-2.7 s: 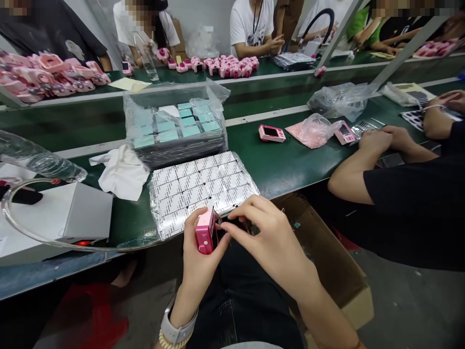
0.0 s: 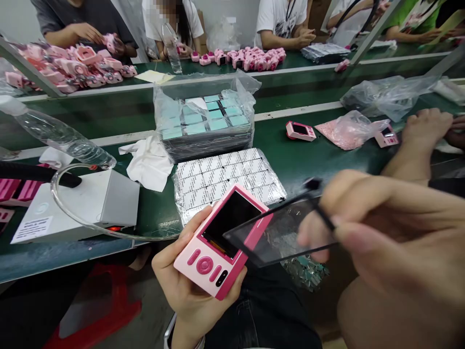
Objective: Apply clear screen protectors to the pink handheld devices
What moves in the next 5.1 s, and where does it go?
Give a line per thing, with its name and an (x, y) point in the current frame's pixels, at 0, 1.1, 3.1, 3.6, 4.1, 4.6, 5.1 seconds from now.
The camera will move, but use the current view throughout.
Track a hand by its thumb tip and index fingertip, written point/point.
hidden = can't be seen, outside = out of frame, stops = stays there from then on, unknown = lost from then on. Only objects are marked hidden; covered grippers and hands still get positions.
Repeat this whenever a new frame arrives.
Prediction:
pink handheld camera: (222, 241) (221, 236) hidden hidden (201, 246) (218, 244) (238, 242)
clear black-edged screen protector: (280, 231) (235, 225) (216, 228) (216, 231) (206, 229) (224, 231) (238, 232)
left hand: (251, 263)/(198, 235) (242, 253)/(201, 225) unknown
right hand: (301, 225)/(324, 243) (262, 217)/(270, 230) (239, 213)/(243, 222) (245, 232)/(237, 217) (232, 236)/(232, 211) (220, 193)/(230, 207) (226, 201)/(235, 207)

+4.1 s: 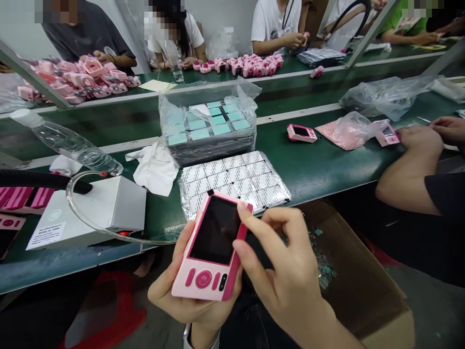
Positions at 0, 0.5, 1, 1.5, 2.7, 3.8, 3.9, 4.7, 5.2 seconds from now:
pink handheld camera: (213, 246) (230, 244) (247, 242) (245, 228) (243, 232) (221, 256) (222, 250) (225, 244) (229, 246)
clear black-edged screen protector: (217, 230) (235, 231) (247, 233) (242, 217) hidden hidden hidden (218, 248) (222, 249)
left hand: (234, 251)/(201, 255) (256, 284)/(208, 246) (233, 232)/(235, 207) (233, 223)/(226, 203) (211, 226)/(216, 221) (194, 256)/(213, 222) (199, 251)/(209, 222) (213, 243)/(197, 223) (210, 253)/(195, 224)
right hand: (244, 235)/(243, 211) (230, 194)/(239, 208) (234, 203)/(243, 208) (246, 242)/(253, 189) (246, 250)/(244, 218) (244, 262)/(237, 251) (242, 255)/(238, 239) (242, 237)/(235, 224) (252, 241)/(242, 222)

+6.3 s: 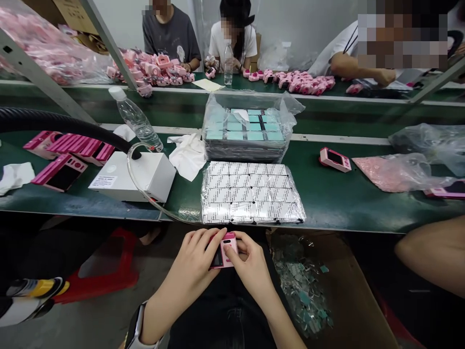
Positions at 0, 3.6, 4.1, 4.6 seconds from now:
pink handheld camera: (220, 250) (308, 219) (312, 257) (334, 261)
left hand: (208, 258)/(227, 231) (256, 241)/(282, 237) (268, 227)/(294, 223) (293, 230)/(315, 226)
right hand: (223, 243)/(224, 238) (301, 236)/(329, 204) (306, 270)/(330, 240) (332, 274)/(361, 253)

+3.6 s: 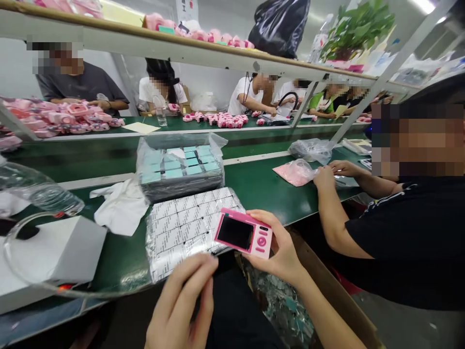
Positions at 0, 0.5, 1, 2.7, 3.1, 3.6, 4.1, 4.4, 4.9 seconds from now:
pink handheld camera: (243, 235) (250, 270) (268, 263) (302, 284) (252, 338) outside (147, 276) (155, 258) (154, 255)
left hand: (200, 281)/(217, 266) (212, 258)/(227, 246) (237, 249)/(247, 240) (291, 278)/(287, 275) outside/(271, 338) (166, 330)/(181, 302) (146, 249)/(157, 238) (157, 235)/(164, 232) (154, 232)/(162, 232)
right hand: (244, 252)/(251, 217) (254, 284)/(255, 249) (275, 275)/(277, 248) (340, 316)/(314, 301) outside (200, 296)/(182, 282) (186, 238)/(189, 229) (187, 238)/(189, 227) (198, 227)/(199, 229)

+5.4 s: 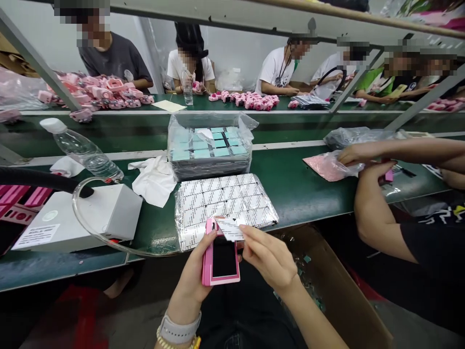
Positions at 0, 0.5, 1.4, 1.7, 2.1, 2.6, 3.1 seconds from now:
pink handheld camera: (221, 254) (232, 260) (231, 262) (232, 263) (234, 266) (247, 277) (257, 270)
clear black-edged screen protector: (230, 229) (242, 246) (241, 249) (241, 251) (243, 250) (257, 280) (267, 275)
white printed backing paper: (230, 229) (242, 246) (241, 249) (241, 251) (243, 248) (294, 228) hidden
left hand: (218, 229)/(225, 224) (229, 239)/(227, 230) (235, 245)/(221, 222) (238, 249)/(225, 226) (242, 251)/(231, 227) (252, 280)/(248, 240) (265, 274)/(257, 238)
right hand: (245, 242)/(242, 234) (262, 261)/(259, 256) (263, 274)/(256, 274) (259, 274)/(252, 274) (262, 263)/(253, 264) (308, 216)/(307, 216) (315, 266)/(313, 269)

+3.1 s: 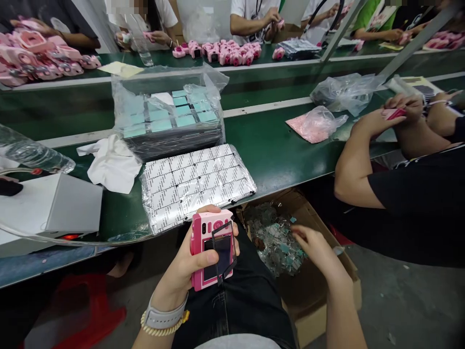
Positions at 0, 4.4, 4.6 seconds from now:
pink handheld camera: (213, 248) (151, 267) (147, 268)
left hand: (217, 252)/(219, 214) (101, 246)/(142, 220) (95, 248)/(135, 223)

